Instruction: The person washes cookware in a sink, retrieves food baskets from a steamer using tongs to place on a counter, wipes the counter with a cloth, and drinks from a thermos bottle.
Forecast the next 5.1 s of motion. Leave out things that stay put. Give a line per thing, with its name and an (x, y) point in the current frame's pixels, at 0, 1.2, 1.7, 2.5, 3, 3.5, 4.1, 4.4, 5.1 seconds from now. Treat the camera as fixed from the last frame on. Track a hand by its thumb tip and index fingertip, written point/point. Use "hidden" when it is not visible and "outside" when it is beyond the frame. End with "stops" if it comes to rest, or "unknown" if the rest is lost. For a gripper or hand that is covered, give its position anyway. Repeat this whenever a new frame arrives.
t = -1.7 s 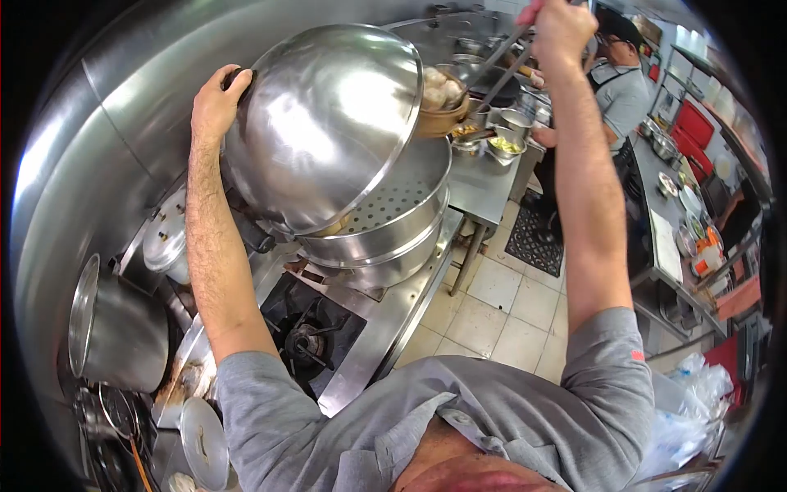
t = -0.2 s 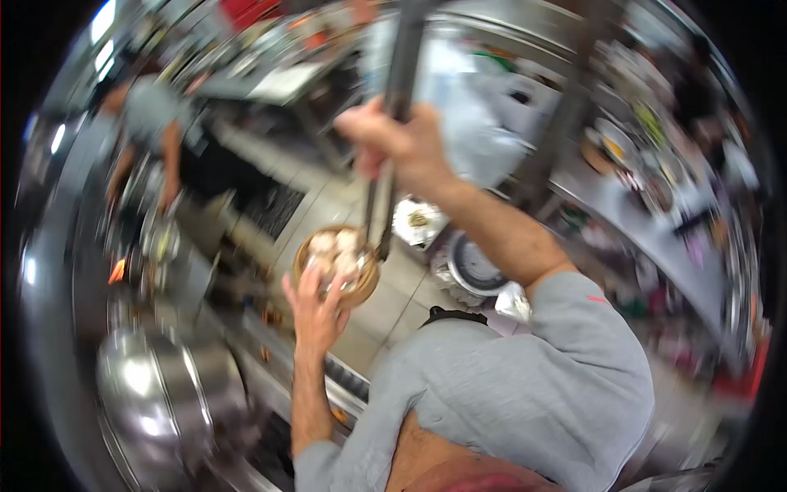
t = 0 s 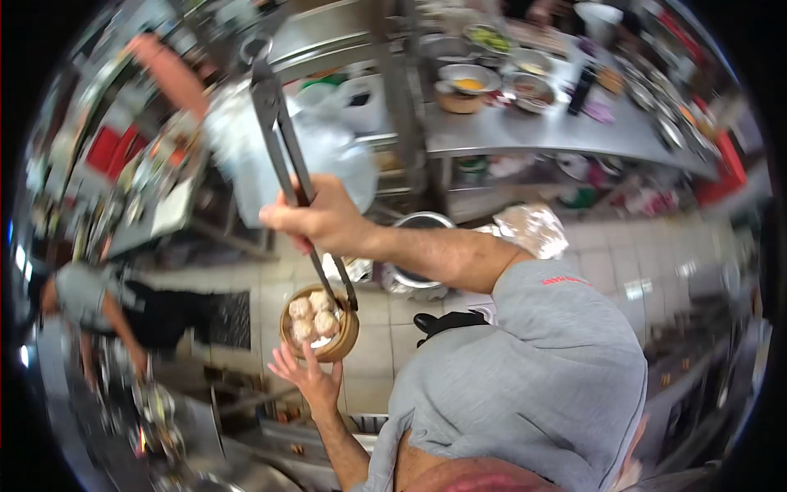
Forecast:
long metal tongs: (296, 184) (721, 160) (661, 64) (705, 108) (746, 194) (751, 241) (754, 233) (750, 214) (744, 178)
bamboo basket of dumplings: (318, 323) (635, 186) (588, 104) (701, 77) stops
purple cloth: (598, 111) (598, 111) (598, 111) (596, 112) (648, 153) (692, 169) (716, 178) (717, 178) (684, 167)
left hand: (337, 358)/(307, 340) (622, 223)/(623, 204) (640, 152)/(636, 138) (610, 101)/(594, 90) (661, 155)/(659, 144) (700, 173)/(700, 166) (721, 182)/(721, 175) (723, 181)/(722, 175) (693, 164)/(692, 160)
right hand: (270, 216)/(293, 223) (717, 146)/(716, 154) (656, 57)/(654, 61) (696, 100)/(694, 103) (746, 189)/(744, 192) (754, 240)/(752, 241) (757, 232)/(755, 232) (752, 210)/(751, 212) (744, 173)/(743, 176)

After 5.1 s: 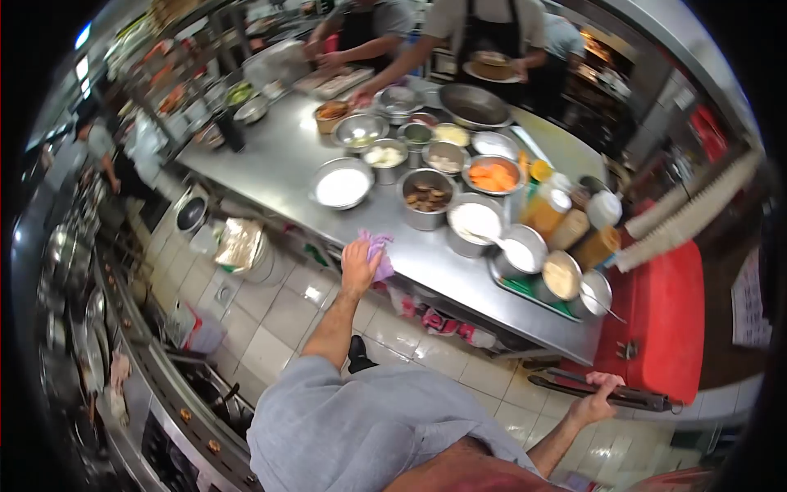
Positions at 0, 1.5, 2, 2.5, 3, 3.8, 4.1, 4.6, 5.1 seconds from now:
long metal tongs: (600, 390) (212, 109) (165, 133) (157, 144) (153, 143) hidden hidden hidden hidden
purple cloth: (374, 255) hidden (200, 155) stops
black thermos bottle: (229, 129) (229, 129) (229, 129) (229, 129) (229, 129) (229, 129) (229, 129) (216, 137) (155, 149)
right hand: (614, 375)/(605, 381) (208, 108)/(215, 108) (159, 133)/(170, 135) (152, 132)/(152, 141) (149, 127)/(149, 137) (180, 142)/(183, 127) (215, 133)/(236, 111) (208, 147)/(221, 128) (151, 161)/(154, 133)

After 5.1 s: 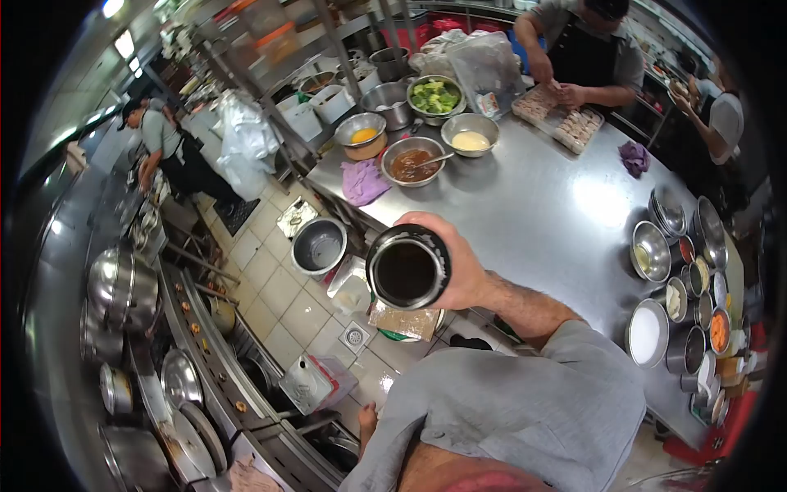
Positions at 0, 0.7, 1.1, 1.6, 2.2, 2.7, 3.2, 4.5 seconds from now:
black thermos bottle: (409, 263) (323, 376) (294, 376) (270, 371) (274, 369) (320, 354) (429, 249) (464, 192)
left hand: (376, 401)/(376, 404) (375, 412)/(373, 415) (374, 409)/(373, 411) (375, 411)/(372, 413) (372, 409)/(370, 412) (372, 410)/(369, 413) (373, 411)/(372, 414) (396, 383)/(390, 388)
right hand: (405, 299)/(407, 217) (296, 365)/(255, 307) (258, 359)/(221, 318) (249, 357)/(188, 326) (245, 360)/(176, 318) (269, 343)/(246, 295) (412, 285)/(431, 227) (605, 177)/(615, 169)

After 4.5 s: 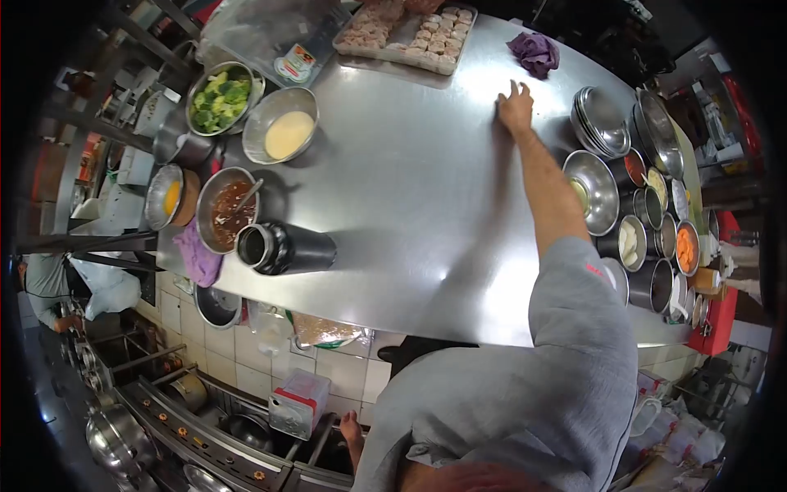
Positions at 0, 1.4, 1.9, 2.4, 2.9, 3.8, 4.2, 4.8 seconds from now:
purple cloth: (534, 53) (466, 292) (535, 112) hidden hidden outside stops
black thermos bottle: (288, 248) (288, 248) (288, 248) (288, 248) (283, 233) outside outside outside
left hand: (353, 410)/(352, 412) (342, 412)/(341, 411) (379, 424)/(379, 424) (433, 443)/(436, 443) (452, 453)/(456, 450) (443, 452)/(444, 450) (462, 447)/(466, 443) (455, 443)/(456, 440)
right hand: (499, 94)/(512, 79) (472, 307)/(471, 288) (489, 121)/(513, 97) (330, 287)/(336, 231) (289, 271)/(289, 225) outside outside outside

